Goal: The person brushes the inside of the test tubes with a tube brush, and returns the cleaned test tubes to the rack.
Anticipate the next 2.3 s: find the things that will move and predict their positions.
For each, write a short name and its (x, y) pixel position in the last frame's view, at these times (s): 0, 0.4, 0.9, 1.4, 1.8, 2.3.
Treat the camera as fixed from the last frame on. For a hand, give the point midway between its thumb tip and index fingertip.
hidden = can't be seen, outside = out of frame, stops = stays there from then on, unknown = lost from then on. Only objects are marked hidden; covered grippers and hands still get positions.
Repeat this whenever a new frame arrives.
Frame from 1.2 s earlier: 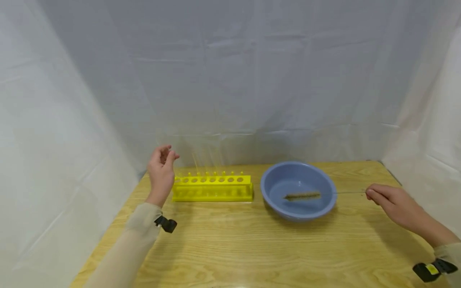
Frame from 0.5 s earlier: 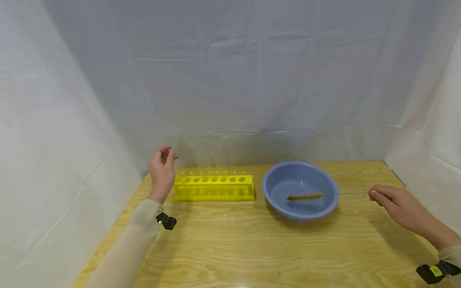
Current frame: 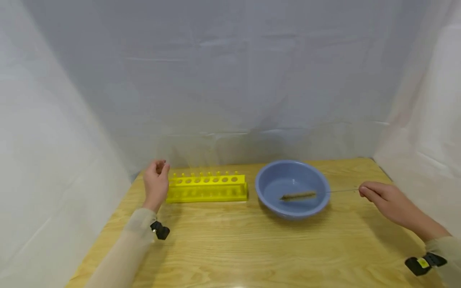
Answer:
left hand: (165, 161) (166, 165) (158, 165) (177, 167) (187, 165) (190, 162)
right hand: (350, 191) (344, 192) (339, 193) (340, 190) (343, 187) (343, 187)

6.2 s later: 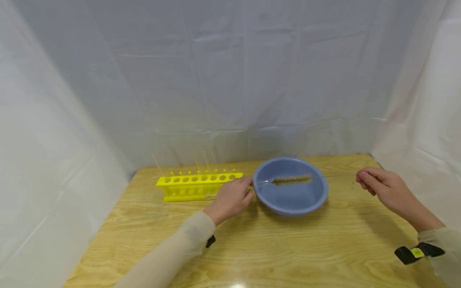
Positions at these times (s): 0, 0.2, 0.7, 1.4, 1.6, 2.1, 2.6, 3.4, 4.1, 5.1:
wire-handled tube brush: hidden (318, 177) (315, 177) (313, 178) (313, 179) (305, 181) (291, 183) (261, 190) stops
clear glass test tube: hidden (240, 190) (240, 190) (240, 189) (241, 189) (247, 190) (250, 191) (254, 191) stops

